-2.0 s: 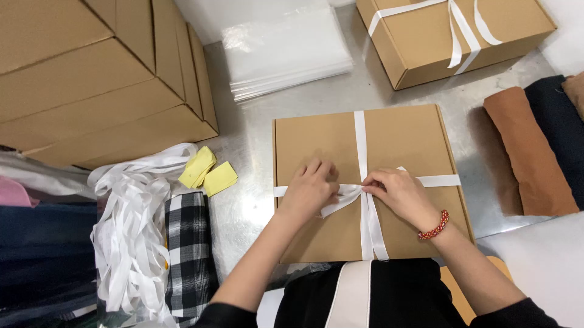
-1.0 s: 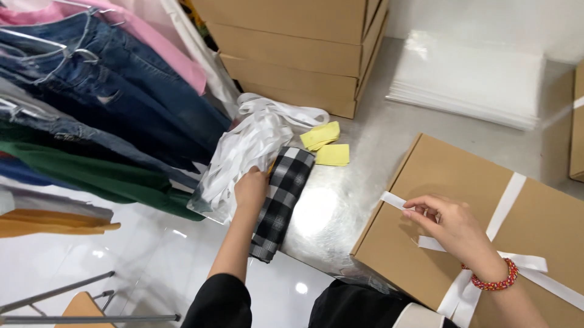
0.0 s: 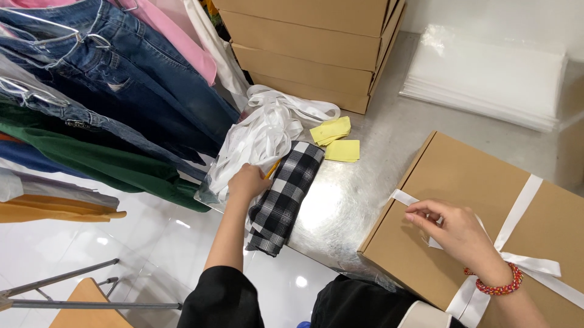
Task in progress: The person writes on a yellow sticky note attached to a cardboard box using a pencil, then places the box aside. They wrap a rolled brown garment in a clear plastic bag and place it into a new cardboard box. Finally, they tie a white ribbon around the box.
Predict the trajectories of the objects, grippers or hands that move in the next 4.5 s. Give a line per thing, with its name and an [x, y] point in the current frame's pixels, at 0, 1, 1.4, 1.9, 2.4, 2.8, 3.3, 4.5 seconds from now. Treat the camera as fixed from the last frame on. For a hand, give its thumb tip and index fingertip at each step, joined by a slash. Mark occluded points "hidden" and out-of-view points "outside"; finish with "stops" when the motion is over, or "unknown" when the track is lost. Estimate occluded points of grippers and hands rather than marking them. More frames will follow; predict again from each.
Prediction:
yellow pencil: [269, 174] [428, 205] [429, 206] [424, 207] [423, 203] [398, 180] [466, 188] outside
yellow sticky note: [343, 150] [343, 150] [343, 150] [347, 146] [341, 146] [374, 154] [438, 154] outside
left hand: [269, 183]/[264, 182] [362, 157]/[351, 153] [357, 156]/[349, 153] [358, 159]/[348, 155] [349, 157]/[347, 154] [360, 150]/[357, 154] [420, 164]/[409, 155] [544, 248]/[549, 238]
right hand: [411, 218]/[407, 218] [410, 195]/[407, 189] [412, 194]/[407, 188] [407, 197]/[402, 191] [407, 191]/[401, 186] [379, 174]/[383, 156] [440, 159]/[436, 163] outside

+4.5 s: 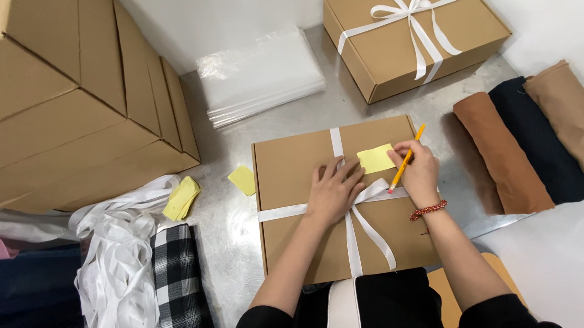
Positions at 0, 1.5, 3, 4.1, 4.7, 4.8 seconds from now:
yellow pencil: [407, 159] [402, 141] [403, 148] [408, 147] [411, 147] [414, 146]
yellow sticky note: [376, 159] [359, 159] stops
right hand: [387, 152]/[395, 150] [358, 157]/[357, 152] [360, 158]/[355, 153] [365, 155]/[361, 151] [368, 154]/[365, 151] [369, 153]/[365, 149]

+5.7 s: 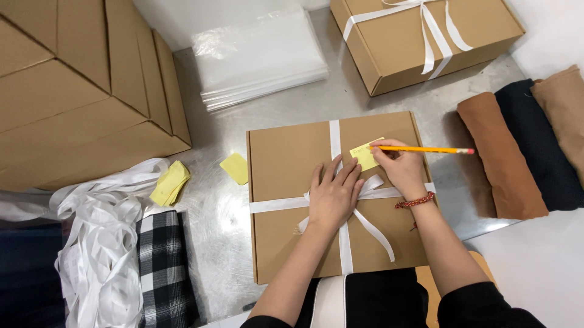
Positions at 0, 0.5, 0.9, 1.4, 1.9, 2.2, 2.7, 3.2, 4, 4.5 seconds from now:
yellow pencil: [422, 149] [424, 147] [427, 148] [427, 148] [429, 148] [429, 149] [449, 151] [410, 154] [418, 150] [488, 144]
right hand: [371, 151]/[371, 143] [376, 151]/[373, 146] [379, 150]/[375, 146] [381, 150]/[378, 145] [383, 148]/[380, 143] [383, 147]/[382, 141] [396, 134]/[395, 129] [363, 158]/[361, 153] [371, 155]/[367, 151] [434, 123]/[436, 120]

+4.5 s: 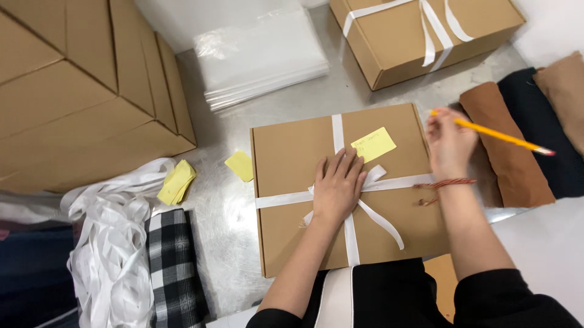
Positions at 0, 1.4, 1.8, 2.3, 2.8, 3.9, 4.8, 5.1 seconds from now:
yellow pencil: [491, 133] [495, 130] [445, 134] [425, 140] [431, 137] [433, 136] [435, 138] [440, 150]
right hand: [436, 114]/[438, 111] [434, 125]/[432, 119] [391, 137]/[389, 130] [376, 147]/[374, 142] [380, 145]/[376, 140] [385, 146]/[382, 143] [387, 144]/[384, 140] [397, 131]/[393, 120]

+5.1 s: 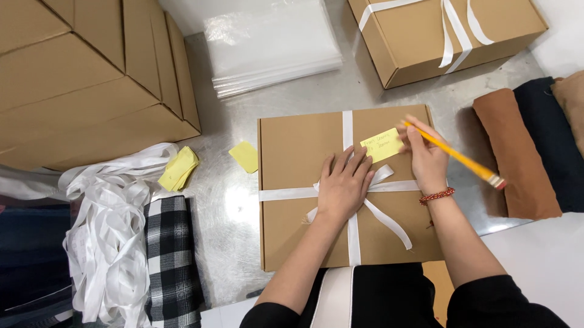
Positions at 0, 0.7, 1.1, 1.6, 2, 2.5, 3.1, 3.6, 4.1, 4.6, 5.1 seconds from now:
yellow pencil: [452, 153] [388, 183] [376, 180] [417, 168] [324, 155] [162, 194] [144, 228] [147, 243] stops
yellow sticky note: [382, 145] [374, 141] [370, 142] [372, 147] stops
yellow sticky note: [245, 157] [245, 157] [245, 157] [245, 157] [245, 157] [245, 157] [245, 157] [245, 157] [223, 156] [185, 168] [182, 169]
left hand: [374, 172]/[370, 160] [353, 161]/[350, 146] [347, 155]/[352, 139] [346, 157]/[353, 140] [308, 132]/[333, 148] [166, 210]/[158, 210] [140, 249]/[143, 239] [221, 181]/[213, 173] [225, 167]/[223, 165] [196, 170]/[195, 173] [227, 185]/[230, 180]
right hand: [409, 131]/[405, 120] [372, 159]/[364, 141] [362, 155]/[358, 139] [396, 137]/[383, 128] [356, 143]/[350, 130] [268, 185]/[257, 155] [276, 184]/[268, 164] [294, 177]/[288, 159] [312, 175]/[308, 162] [312, 172]/[308, 160] [420, 160]/[417, 148]

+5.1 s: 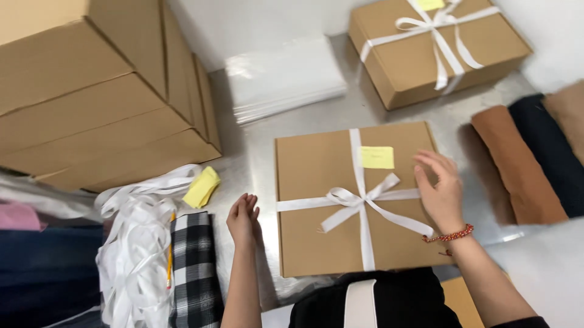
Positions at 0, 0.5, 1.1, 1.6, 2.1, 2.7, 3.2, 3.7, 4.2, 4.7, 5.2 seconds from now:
cardboard box with white ribbon: [362, 198] [361, 198] [364, 151] [420, 51] [456, 8] [453, 15] [446, 17] stops
left hand: [244, 199]/[247, 195] [271, 218]/[273, 210] [281, 194]/[270, 177] [344, 74]/[317, 73] [415, 30]/[384, 41] [417, 68]/[401, 65] [361, 102]/[360, 95] [261, 115]/[261, 102] [230, 117]/[238, 109] [259, 106]/[238, 101] [248, 117]/[233, 115]
right hand: [417, 166]/[414, 156] [442, 217]/[440, 225] [481, 170]/[468, 169] [430, 103]/[444, 103] [463, 26]/[484, 51] [457, 38]/[475, 57] [440, 90]/[440, 85] [370, 81]/[368, 75] [338, 81]/[341, 72] [342, 82]/[345, 69] [335, 81]/[342, 80]

